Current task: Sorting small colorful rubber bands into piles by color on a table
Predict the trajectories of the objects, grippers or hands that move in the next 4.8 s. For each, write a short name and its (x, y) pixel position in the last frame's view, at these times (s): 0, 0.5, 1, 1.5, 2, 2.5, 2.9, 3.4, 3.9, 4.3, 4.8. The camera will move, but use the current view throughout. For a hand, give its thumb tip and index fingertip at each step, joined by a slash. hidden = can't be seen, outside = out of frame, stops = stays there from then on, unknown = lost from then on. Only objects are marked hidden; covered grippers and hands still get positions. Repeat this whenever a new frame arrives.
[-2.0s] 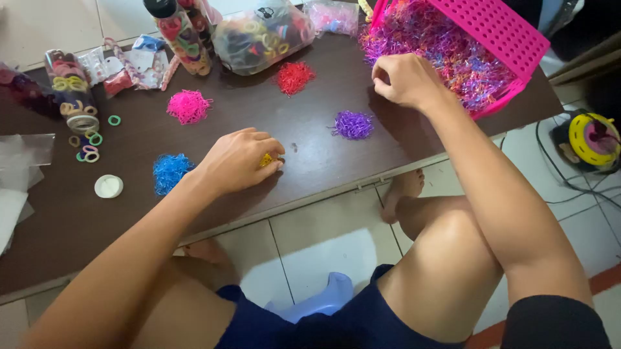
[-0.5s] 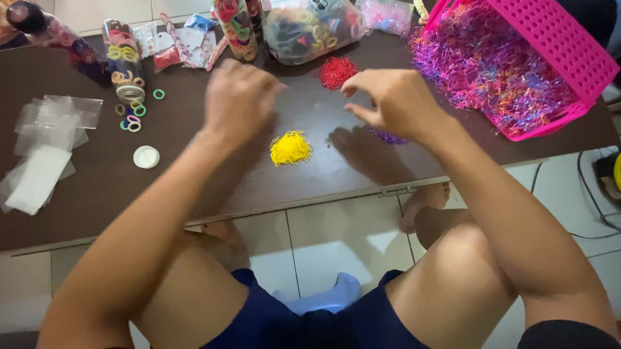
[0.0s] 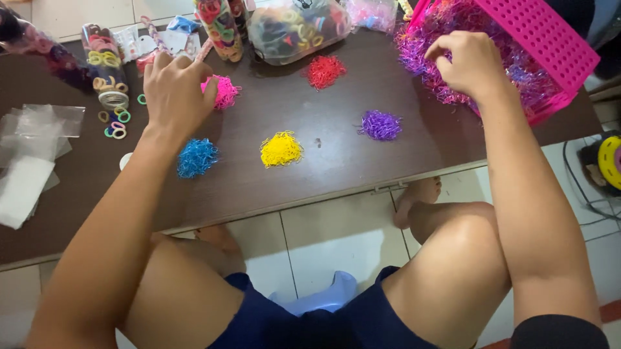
small red rubber band: hidden hidden hidden (384, 92) (366, 82) (334, 76) hidden hidden hidden hidden hidden
small purple rubber band: hidden hidden hidden hidden hidden hidden hidden hidden (402, 91) (387, 99) hidden
left hand: (214, 76)/(206, 76) (267, 135)/(267, 128) stops
right hand: (444, 56)/(426, 57) (431, 86)/(424, 83) (426, 80)/(428, 79) (388, 92)/(387, 88) (381, 84)/(366, 79) (357, 93)/(335, 75) (405, 70)/(391, 59) (442, 77)/(428, 74) (404, 92)/(405, 86) (396, 100)/(388, 98) (435, 75)/(424, 74)

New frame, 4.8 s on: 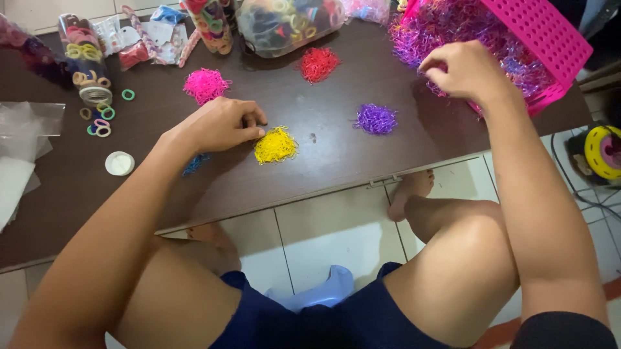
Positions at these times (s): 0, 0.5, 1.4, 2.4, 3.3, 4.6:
left hand: (260, 133)/(261, 124) (261, 133)/(262, 124) (261, 133)/(262, 124) (261, 133)/(261, 125) (322, 132)/(322, 122) (280, 137)/(279, 138)
right hand: (432, 70)/(421, 68) (452, 80)/(445, 73) (455, 75)/(448, 74) (455, 74)/(441, 73) (329, 134)/(327, 134) (445, 83)/(440, 78)

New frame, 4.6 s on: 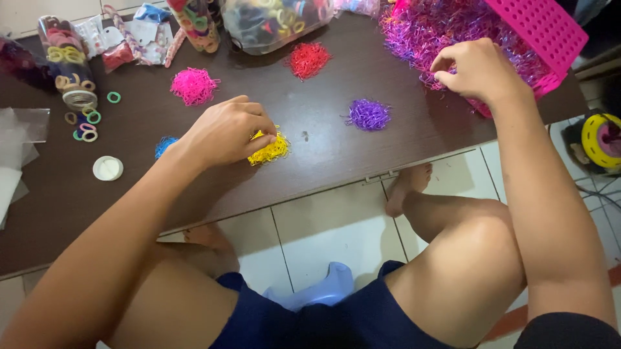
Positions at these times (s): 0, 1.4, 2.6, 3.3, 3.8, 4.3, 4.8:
left hand: (272, 136)/(270, 137) (274, 138)/(276, 135) (178, 141)/(180, 142) (228, 144)/(224, 134) (229, 143)/(225, 134) (229, 144)/(226, 134) (242, 133)/(239, 120)
right hand: (439, 76)/(435, 70) (416, 50)/(418, 51) (351, 77)/(355, 60) (444, 83)/(435, 80) (446, 86)/(438, 81) (443, 78)/(440, 78) (419, 66)/(417, 67)

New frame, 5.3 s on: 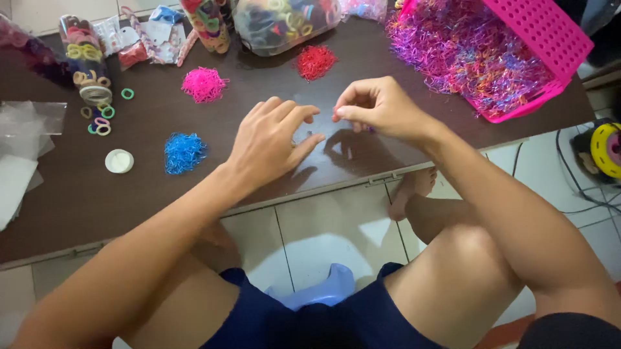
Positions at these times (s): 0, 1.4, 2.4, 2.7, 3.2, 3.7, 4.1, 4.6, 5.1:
small red rubber band: (335, 116) (320, 124) hidden hidden hidden hidden hidden hidden hidden
small pink rubber band: hidden hidden hidden hidden (397, 92) (317, 141) (292, 132) (201, 77) hidden
left hand: (319, 135)/(317, 116) (316, 126)/(314, 122) (322, 178)/(320, 165) (322, 174)/(319, 167) (323, 164)/(322, 149) (317, 146)/(312, 141) (294, 127)/(282, 130) (199, 77)/(192, 79) (261, 125)/(259, 116)
right hand: (337, 115)/(335, 112) (325, 128)/(323, 122) (452, 69)/(441, 65) (439, 90)/(436, 88) (405, 91)/(399, 87) (326, 144)/(330, 140) (328, 139)/(333, 135) (396, 71)/(397, 68) (436, 76)/(430, 75)

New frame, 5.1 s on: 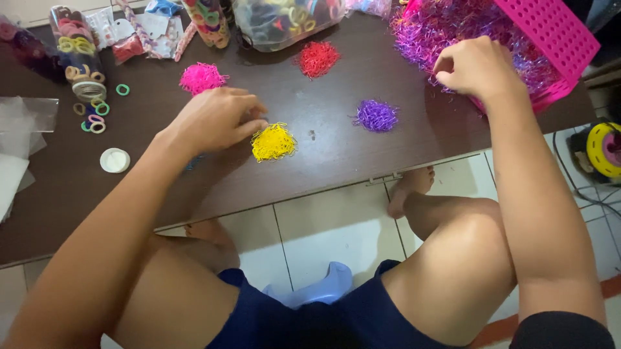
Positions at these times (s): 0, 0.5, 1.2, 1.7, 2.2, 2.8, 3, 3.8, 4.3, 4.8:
small red rubber band: hidden hidden (359, 78) (342, 86) (329, 79) (328, 70) hidden hidden hidden hidden
left hand: (264, 124)/(262, 114) (264, 129)/(262, 120) (265, 130)/(261, 123) (264, 130)/(260, 124) (264, 131)/(261, 124) (264, 130)/(262, 123) (264, 131)/(262, 123) (285, 168)/(293, 124) stops
right hand: (442, 75)/(436, 73) (437, 93)/(433, 89) (366, 77)/(359, 73) (355, 87)/(342, 85) (349, 92)/(330, 81) (356, 84)/(329, 68) (372, 71)/(355, 54) (437, 75)/(425, 73) (420, 87)/(415, 74) (411, 88)/(408, 89)

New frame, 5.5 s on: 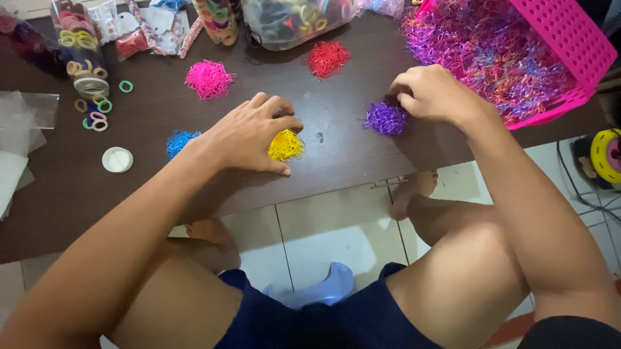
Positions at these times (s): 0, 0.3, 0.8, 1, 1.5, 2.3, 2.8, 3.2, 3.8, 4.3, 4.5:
left hand: (289, 175)/(295, 128) (290, 172)/(300, 129) (293, 169)/(298, 136) (292, 170)/(298, 136) (292, 170)/(299, 135) (293, 169)/(298, 135) (300, 156)/(303, 116) (320, 128)/(312, 119) (278, 136)/(275, 143) (284, 140)/(283, 142) (283, 141)/(283, 142)
right hand: (400, 99)/(397, 96) (437, 73)/(415, 72) (478, 78)/(462, 78) (485, 65)/(470, 62) (482, 76)/(479, 69) (448, 71)/(442, 64) (398, 82)/(393, 74) (322, 125)/(319, 114) (447, 58)/(437, 53) (461, 88)/(455, 82) (460, 88)/(455, 84)

